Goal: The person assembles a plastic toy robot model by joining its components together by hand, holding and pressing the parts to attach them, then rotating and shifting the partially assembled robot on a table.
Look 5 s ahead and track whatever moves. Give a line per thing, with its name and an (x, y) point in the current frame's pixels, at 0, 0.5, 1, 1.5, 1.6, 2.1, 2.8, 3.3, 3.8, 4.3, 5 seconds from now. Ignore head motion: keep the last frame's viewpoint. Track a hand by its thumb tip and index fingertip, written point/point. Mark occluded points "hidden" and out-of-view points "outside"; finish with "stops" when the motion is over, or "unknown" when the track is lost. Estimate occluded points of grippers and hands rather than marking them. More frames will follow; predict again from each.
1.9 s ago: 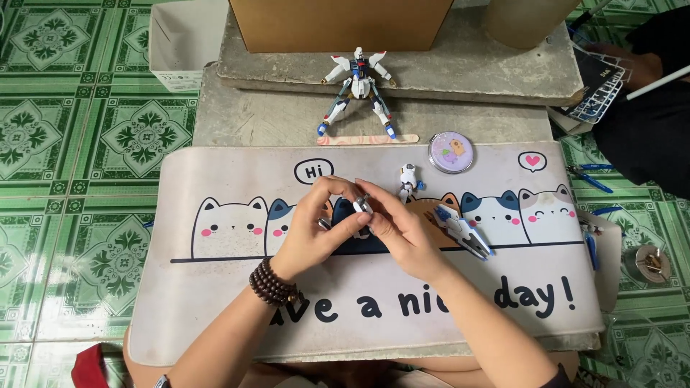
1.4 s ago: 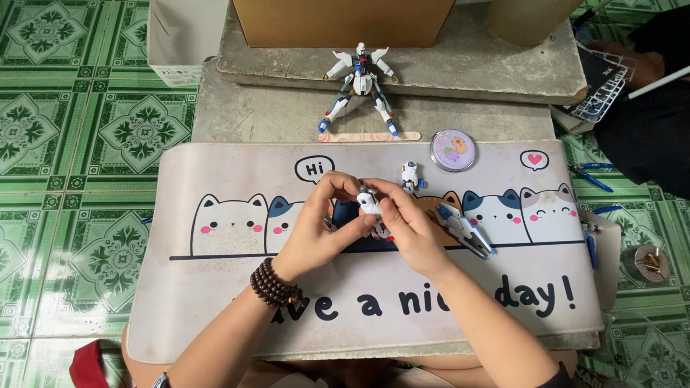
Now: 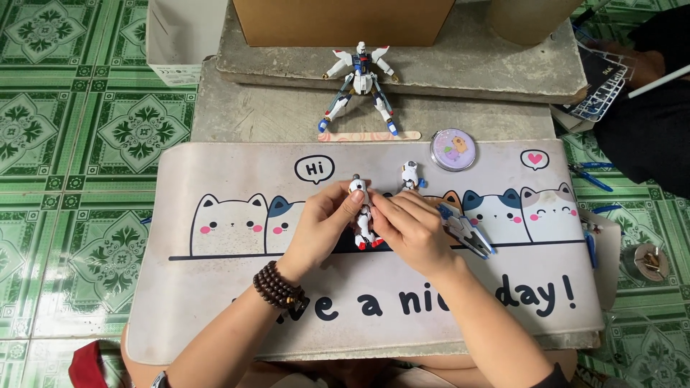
white robot leg with red foot: (362, 211) (364, 211) (362, 210) (353, 199) (359, 200) (371, 206) (370, 229) (374, 234) (373, 229) (374, 211) (371, 212)
left hand: (363, 192)/(372, 192) (365, 192)/(371, 219) (362, 195)/(367, 221) (347, 187)/(360, 174) (355, 193)/(365, 188) (373, 218)/(358, 192) (375, 238)/(363, 222) (384, 250)/(364, 228) (383, 241)/(363, 227) (372, 224)/(363, 196) (379, 219)/(378, 196)
right hand: (371, 204)/(366, 195) (377, 203)/(369, 194) (385, 198)/(372, 191) (380, 196)/(370, 193) (384, 196)/(369, 198) (374, 219)/(364, 201) (374, 240)/(363, 217) (377, 233)/(358, 226) (385, 223)/(364, 224) (384, 215)/(367, 198) (390, 211)/(380, 195)

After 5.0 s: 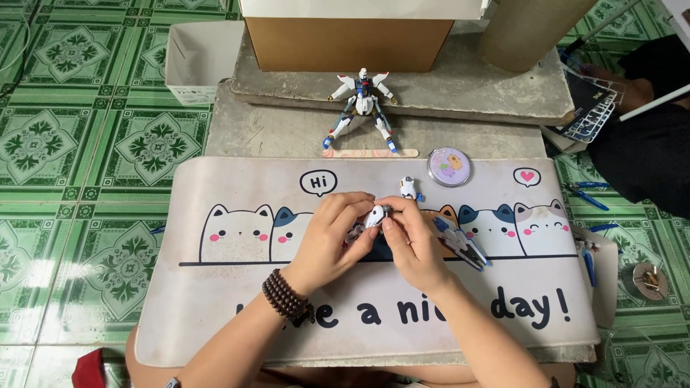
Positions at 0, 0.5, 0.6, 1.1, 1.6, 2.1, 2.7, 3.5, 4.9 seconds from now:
left hand: (378, 227)/(376, 206) (376, 232)/(377, 202) (374, 231)/(377, 203) (379, 240)/(375, 197) (372, 229)/(372, 195) (371, 226)/(372, 195) (369, 224)/(370, 197) (368, 222)/(372, 201) (366, 235)/(368, 198)
right hand: (388, 221)/(378, 206) (398, 210)/(383, 196) (396, 208)/(383, 194) (379, 217)/(384, 183) (379, 219)/(386, 187) (379, 218)/(384, 187) (380, 219)/(385, 192) (385, 224)/(390, 192) (376, 221)/(373, 191)

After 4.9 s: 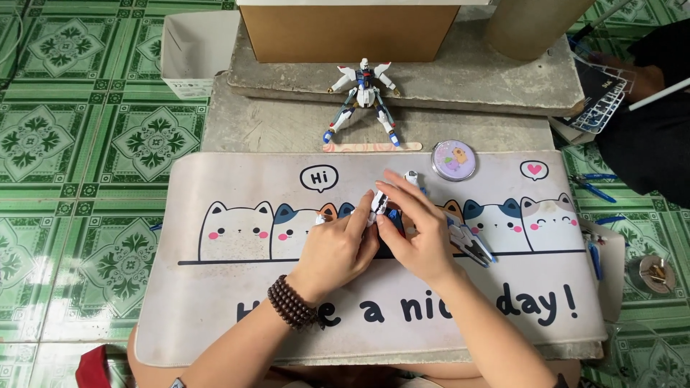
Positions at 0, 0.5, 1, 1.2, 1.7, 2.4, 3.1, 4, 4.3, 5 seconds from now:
white robot leg with red foot: (376, 207) (371, 206) (362, 217) (355, 218) (356, 209) (359, 213) (361, 214) (370, 229) (362, 223) (374, 220)
left hand: (370, 229)/(371, 191) (366, 225)/(368, 191) (360, 215)/(371, 230) (345, 194)/(378, 204) (354, 199)/(358, 211) (362, 205)/(356, 215) (361, 208)/(358, 217) (367, 217)/(376, 233) (356, 206)/(369, 233) (377, 232)/(379, 194)
right hand: (379, 215)/(376, 184) (377, 210)/(375, 193) (375, 212)/(365, 199) (377, 213)/(366, 201) (366, 221)/(365, 207) (368, 234)/(373, 219) (366, 235)/(366, 225) (363, 268)/(379, 242) (369, 265)/(369, 230) (374, 227)/(392, 205)

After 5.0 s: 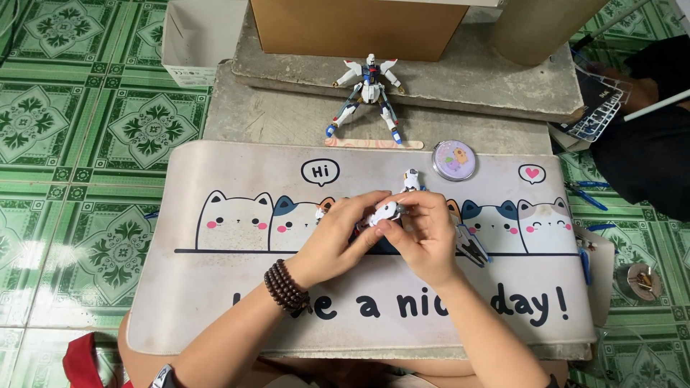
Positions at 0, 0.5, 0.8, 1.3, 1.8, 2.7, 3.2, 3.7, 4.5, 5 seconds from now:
white robot leg with red foot: (381, 216) (385, 213) (384, 209) (386, 205) (387, 201) (384, 205) (390, 204) (395, 207) (370, 216) (373, 212)
left hand: (383, 228)/(386, 190) (381, 225)/(388, 198) (379, 221)/(387, 201) (379, 218)/(390, 205) (381, 215)/(395, 217) (381, 216)/(384, 196) (373, 220)/(381, 191) (372, 217)/(385, 190) (376, 222)/(384, 221) (374, 214)/(383, 222)
right hand: (380, 223)/(399, 201) (376, 223)/(404, 201) (379, 219)/(405, 198) (385, 213)/(406, 197) (385, 208)/(402, 197) (387, 212)/(400, 199) (385, 216)/(388, 191) (391, 223)/(385, 195) (394, 196)/(389, 193) (401, 200)/(396, 196)

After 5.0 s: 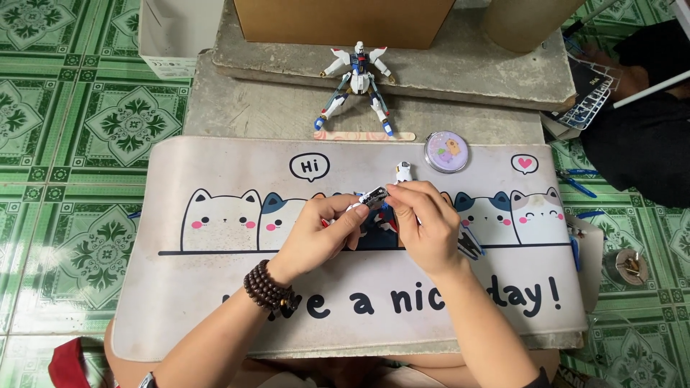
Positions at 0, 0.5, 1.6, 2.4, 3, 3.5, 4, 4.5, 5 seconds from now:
white robot leg with red foot: (362, 205) (363, 209) (366, 207) (370, 201) (366, 210) (369, 217) (369, 212) (372, 222) (369, 230)
small white armor piece: hidden hidden hidden (431, 225) (425, 231) (427, 242) (435, 244) (426, 255) (429, 249)
left hand: (363, 207)/(373, 215) (367, 213)/(379, 208) (374, 214)/(386, 190) (370, 210)/(378, 177) (370, 216)/(381, 186) (375, 226)/(387, 192) (359, 204)/(386, 201) (361, 219)/(393, 214) (359, 221)/(387, 217)
right hand: (391, 192)/(386, 188) (396, 197)/(387, 195) (398, 200)/(399, 196) (395, 202)/(399, 194) (386, 213)/(389, 211) (386, 225)/(393, 217) (392, 218)/(397, 212) (388, 230)/(392, 224) (390, 225)/(395, 222)

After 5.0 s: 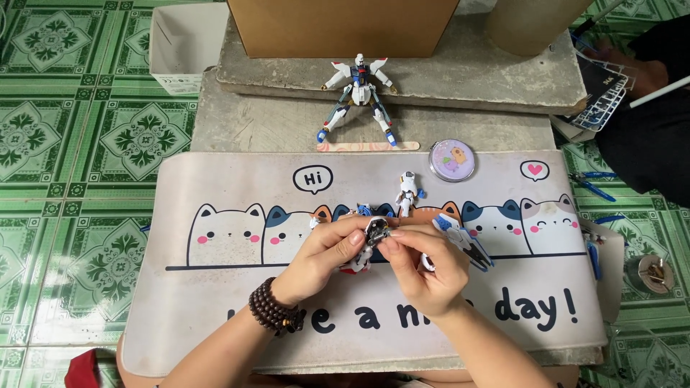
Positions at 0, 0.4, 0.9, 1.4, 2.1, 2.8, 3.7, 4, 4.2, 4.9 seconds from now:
white robot leg with red foot: (368, 242) (369, 238) (368, 226) (369, 226) (366, 230) (308, 194) (284, 180) (308, 191) (315, 192) (333, 195)
white robot limb with yellow and blue trim: (408, 193) (408, 193) (408, 193) (408, 193) (408, 193) (408, 193) (404, 193) (391, 200) (389, 198) (373, 203)
small white armor piece: (428, 262) (427, 253) (423, 246) (424, 243) (422, 239) (445, 199) hidden hidden hidden hidden
left hand: (358, 233)/(387, 228) (366, 236)/(392, 221) (366, 231)/(380, 205) (368, 233)/(380, 203) (365, 231)/(381, 214) (297, 176)/(317, 162) (270, 167)/(288, 151) (300, 177)/(318, 165) (312, 182)/(326, 168) (335, 195)/(348, 177)
right hand: (388, 238)/(393, 234) (396, 228)/(398, 225) (390, 226)/(386, 219) (386, 231)/(390, 220) (381, 230)/(381, 227) (441, 173)/(428, 166) (392, 190)/(399, 181) (374, 202)/(380, 194) (373, 199)/(384, 187) (367, 208)/(373, 187)

